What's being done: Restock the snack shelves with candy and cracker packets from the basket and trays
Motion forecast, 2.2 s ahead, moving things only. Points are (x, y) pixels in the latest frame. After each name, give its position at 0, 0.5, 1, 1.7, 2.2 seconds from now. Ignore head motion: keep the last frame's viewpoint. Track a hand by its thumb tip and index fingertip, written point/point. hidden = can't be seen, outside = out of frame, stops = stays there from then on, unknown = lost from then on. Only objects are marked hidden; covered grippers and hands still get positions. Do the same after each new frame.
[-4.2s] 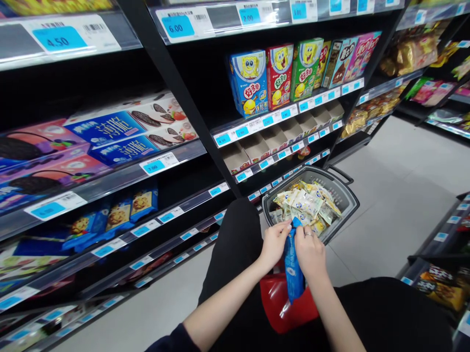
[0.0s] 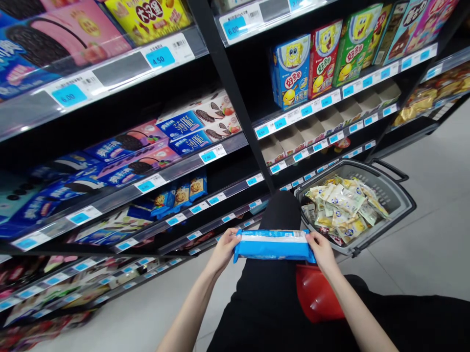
left hand: (242, 234)/(239, 235) (240, 236)/(234, 246) (239, 236)/(231, 247) (236, 239)/(233, 235) (238, 233)/(234, 242)
right hand: (305, 233)/(311, 245) (306, 238)/(311, 247) (315, 237)/(320, 243) (307, 243)/(312, 241) (310, 237)/(312, 243)

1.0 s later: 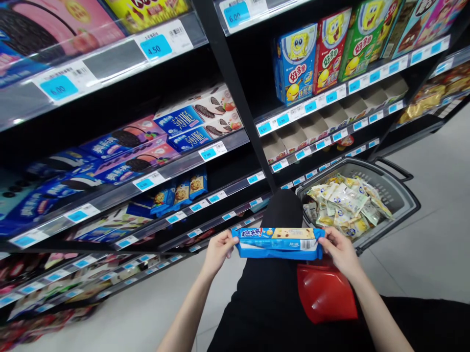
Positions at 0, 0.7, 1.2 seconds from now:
left hand: (240, 236)/(231, 246) (237, 239)/(234, 234) (239, 232)/(235, 242)
right hand: (318, 238)/(323, 243) (310, 243)/(315, 242) (313, 237)/(314, 244)

